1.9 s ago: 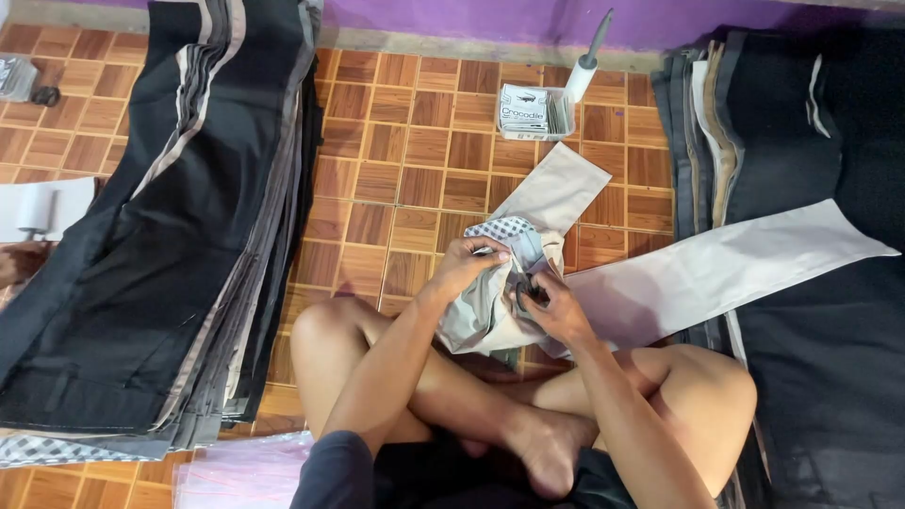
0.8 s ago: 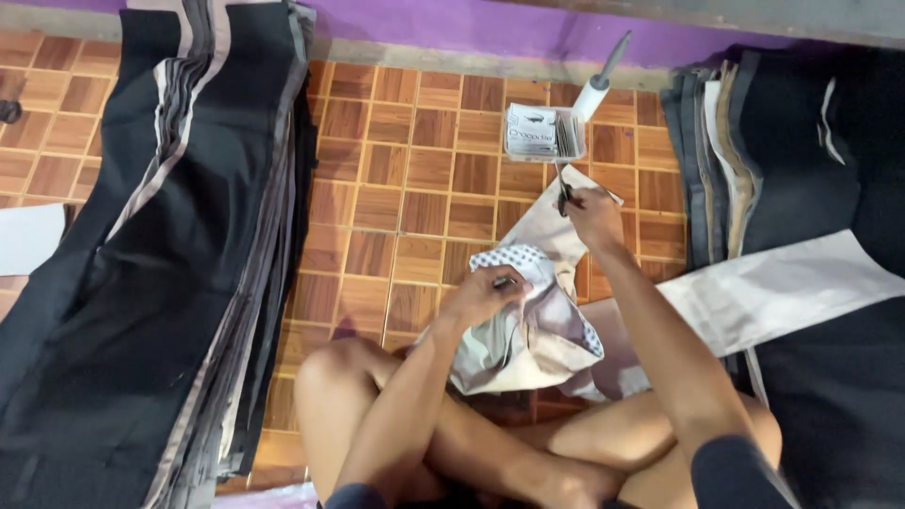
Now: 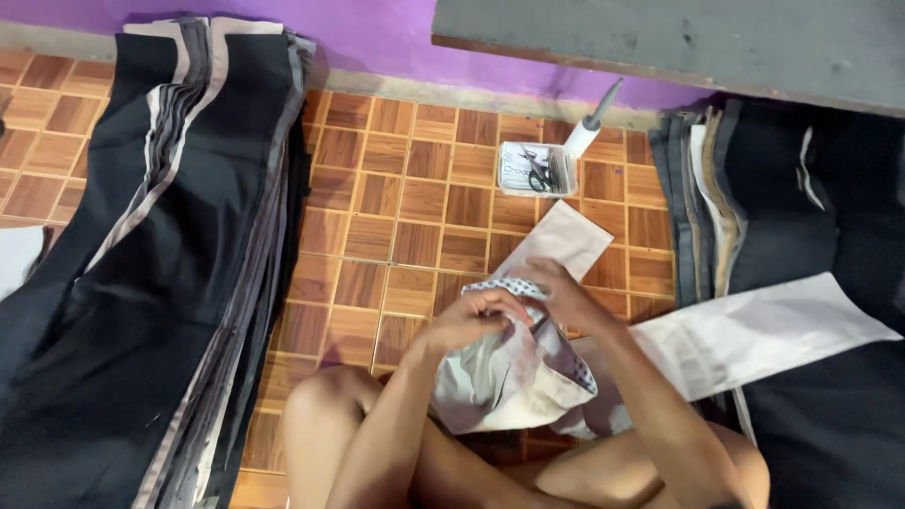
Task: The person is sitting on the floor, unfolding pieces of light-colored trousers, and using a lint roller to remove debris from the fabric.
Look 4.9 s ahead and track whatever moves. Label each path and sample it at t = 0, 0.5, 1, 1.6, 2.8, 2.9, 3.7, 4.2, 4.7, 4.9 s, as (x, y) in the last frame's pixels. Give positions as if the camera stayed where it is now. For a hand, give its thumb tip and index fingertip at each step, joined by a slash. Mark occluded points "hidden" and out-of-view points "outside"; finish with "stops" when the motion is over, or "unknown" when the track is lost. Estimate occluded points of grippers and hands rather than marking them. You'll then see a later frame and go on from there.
light beige trousers with checkered waistband lining: (526, 361) (548, 381) (530, 374) (513, 361) (529, 374) (529, 374) (528, 369) (509, 350) (529, 379) (554, 399)
left hand: (511, 327)/(528, 313) (510, 371)/(513, 355) (489, 314)/(488, 333) (410, 287)/(412, 282) (420, 287)/(429, 302) (420, 286)/(430, 296) (440, 300)/(442, 286) (548, 410)/(544, 378) (512, 330)/(507, 352) (533, 339)/(513, 352)
right hand: (518, 298)/(516, 275) (594, 345)/(591, 355) (602, 376)/(597, 393) (569, 383)/(564, 382) (659, 363)/(658, 387) (659, 357)/(656, 383) (601, 326)/(589, 335) (567, 361)/(548, 363) (552, 372)/(554, 363) (588, 350)/(587, 350)

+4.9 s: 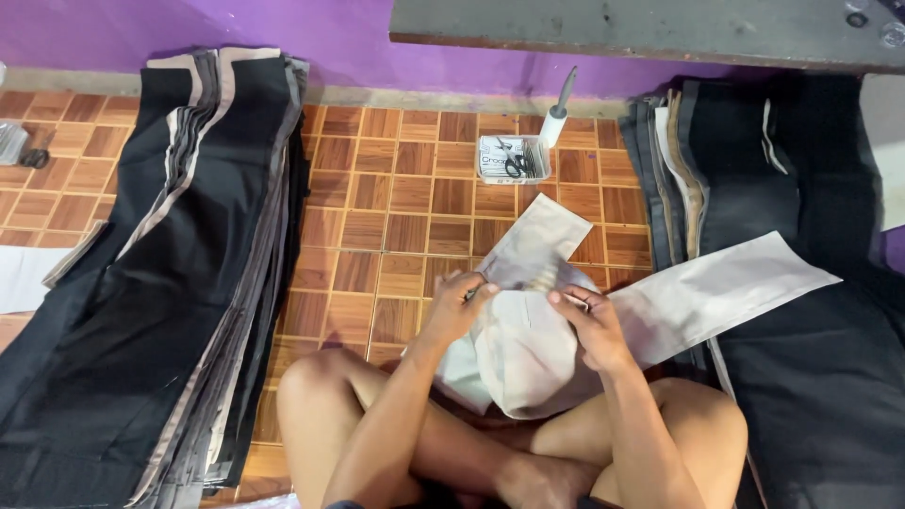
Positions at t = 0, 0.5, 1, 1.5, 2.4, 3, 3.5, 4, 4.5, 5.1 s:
light beige trousers with checkered waistband lining: (523, 339) (527, 338) (523, 343) (517, 338) (506, 319) (517, 310) (516, 330) (506, 320) (531, 333) (522, 341)
left hand: (499, 284)/(484, 299) (491, 283)/(478, 301) (481, 296)/(470, 310) (499, 287)/(500, 291) (440, 254)/(444, 256) (533, 389)/(532, 385) (503, 285)/(481, 317) (465, 275)/(460, 266) (466, 283)/(477, 284) (514, 294)/(504, 294)
right hand: (553, 295)/(553, 298) (584, 295)/(573, 298) (568, 297)/(560, 305) (536, 318)/(535, 305) (557, 323)/(558, 303) (565, 298)/(572, 295) (553, 311)/(548, 297) (540, 324)/(539, 303) (595, 304)/(582, 287) (546, 314)/(538, 297)

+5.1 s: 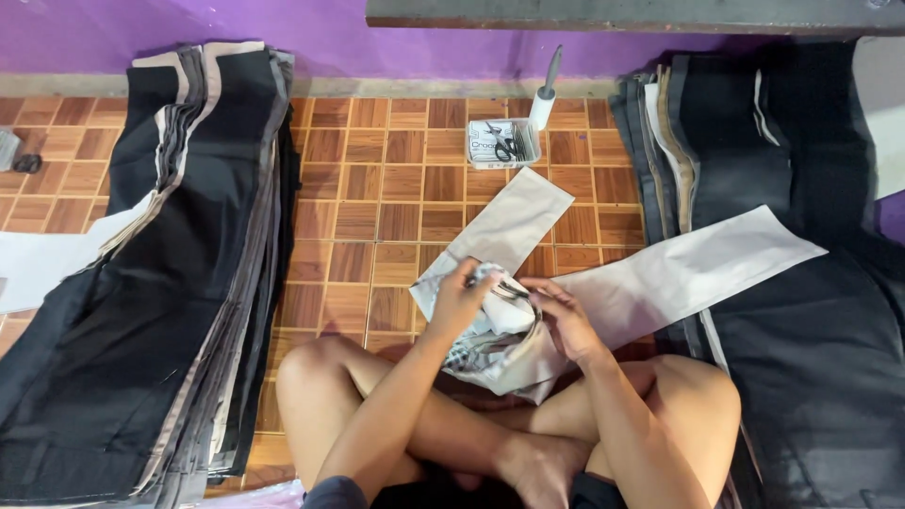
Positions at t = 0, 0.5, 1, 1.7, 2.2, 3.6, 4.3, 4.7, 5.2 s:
light beige trousers with checkered waistband lining: (509, 325) (505, 328) (515, 322) (520, 321) (538, 310) (505, 303) (529, 257) (523, 272) (518, 284)
left hand: (498, 279)/(489, 279) (485, 266)/(484, 260) (494, 280)/(480, 280) (494, 286)/(484, 276) (484, 307)/(477, 304) (470, 278)/(479, 292) (435, 254)/(443, 258) (495, 284)/(494, 269) (457, 291)/(434, 297)
right hand: (532, 298)/(524, 281) (517, 318)/(515, 308) (551, 298)/(555, 289) (571, 289)/(556, 273) (637, 234)/(623, 238) (540, 280)/(523, 267) (626, 205)/(609, 224) (567, 276)/(566, 285) (605, 273)/(607, 289)

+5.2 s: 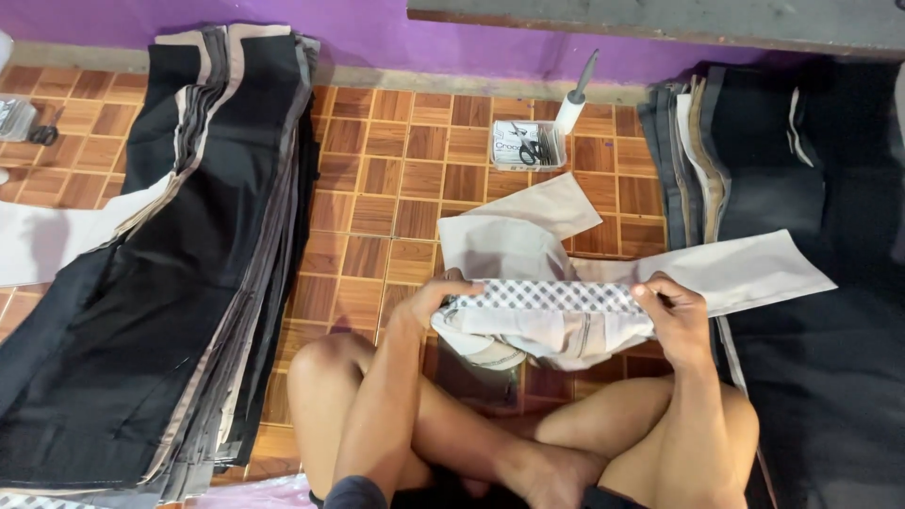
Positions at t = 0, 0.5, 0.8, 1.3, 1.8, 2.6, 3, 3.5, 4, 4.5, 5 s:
light beige trousers with checkered waistband lining: (544, 290) (539, 287) (530, 282) (535, 277) (562, 271) (543, 286) (535, 286) (537, 286) (535, 288) (534, 294) (560, 278)
left hand: (482, 293)/(458, 297) (470, 252)/(472, 258) (487, 276)/(485, 275) (511, 297)/(508, 300) (486, 269)/(489, 250) (515, 299)/(514, 278) (502, 275)/(502, 277) (503, 279)/(504, 281) (501, 276)/(502, 274) (500, 288)/(492, 259) (484, 347)/(488, 308)
right hand: (635, 284)/(635, 301) (592, 292)/(593, 292) (593, 314)/(583, 305) (527, 302)/(524, 307) (604, 209)/(603, 211) (601, 288)/(598, 290) (593, 284)/(591, 285) (595, 283)/(595, 285) (594, 281)/(592, 282) (578, 303)/(577, 295) (645, 247)/(641, 268)

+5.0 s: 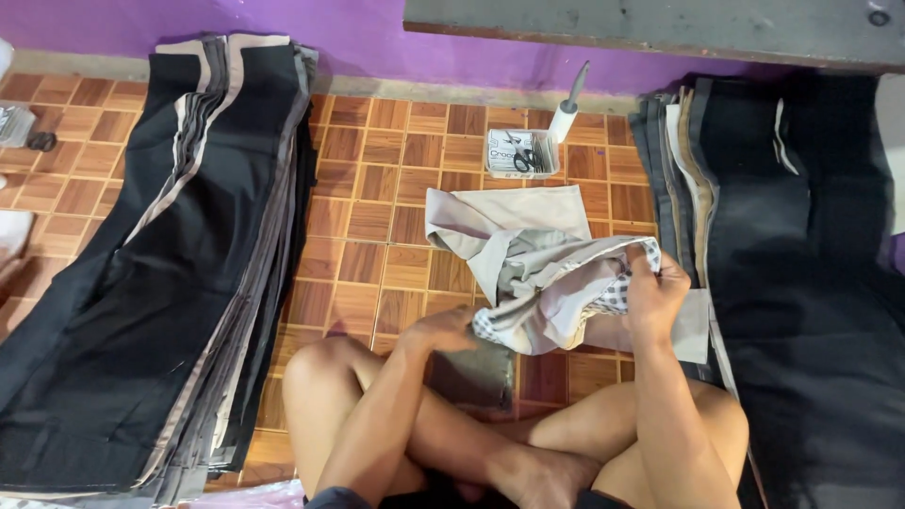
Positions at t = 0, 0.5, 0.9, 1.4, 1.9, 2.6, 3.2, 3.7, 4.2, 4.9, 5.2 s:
light beige trousers with checkered waistband lining: (552, 280) (548, 267) (554, 264) (549, 259) (522, 293) (481, 272) (471, 261) (425, 266) (422, 276) (425, 278) (431, 272)
left hand: (478, 350)/(482, 311) (455, 263)/(466, 282) (507, 321)/(506, 332) (426, 245)/(457, 256) (481, 296)/(475, 294) (377, 260)/(349, 255) (490, 291)/(482, 261) (479, 295)/(477, 297) (504, 325)/(498, 307) (513, 317)/(497, 320) (506, 286)/(496, 294)
right hand: (634, 248)/(630, 269) (630, 251)/(640, 254) (635, 273)/(625, 255) (489, 358)/(521, 362) (565, 285)/(624, 259) (578, 292)/(577, 272) (528, 321)/(522, 305) (509, 335)/(499, 315) (544, 318)/(557, 319) (520, 317)/(529, 307) (545, 296)/(550, 299)

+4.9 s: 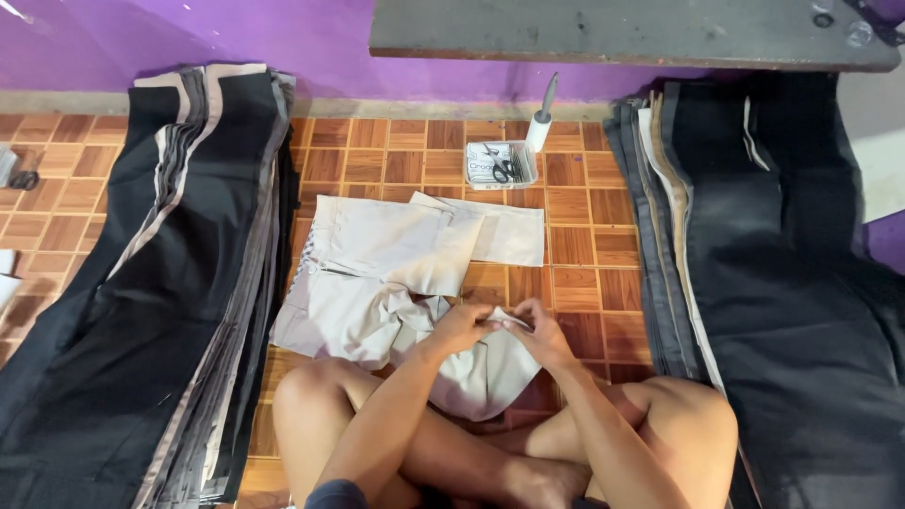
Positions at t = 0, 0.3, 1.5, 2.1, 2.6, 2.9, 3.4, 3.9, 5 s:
left hand: (499, 325)/(483, 328) (490, 295)/(482, 302) (467, 275)/(466, 272) (474, 289)/(476, 284) (498, 305)/(493, 304) (478, 286)/(477, 282) (482, 289)/(484, 282) (496, 309)/(494, 315) (504, 314)/(497, 326)
right hand: (506, 324)/(514, 314) (529, 302)/(535, 305) (524, 303)/(528, 293) (502, 319)/(503, 313) (532, 301)/(535, 302) (527, 308)/(528, 303) (537, 304)/(535, 297) (535, 292)/(530, 305) (511, 321)/(508, 324)

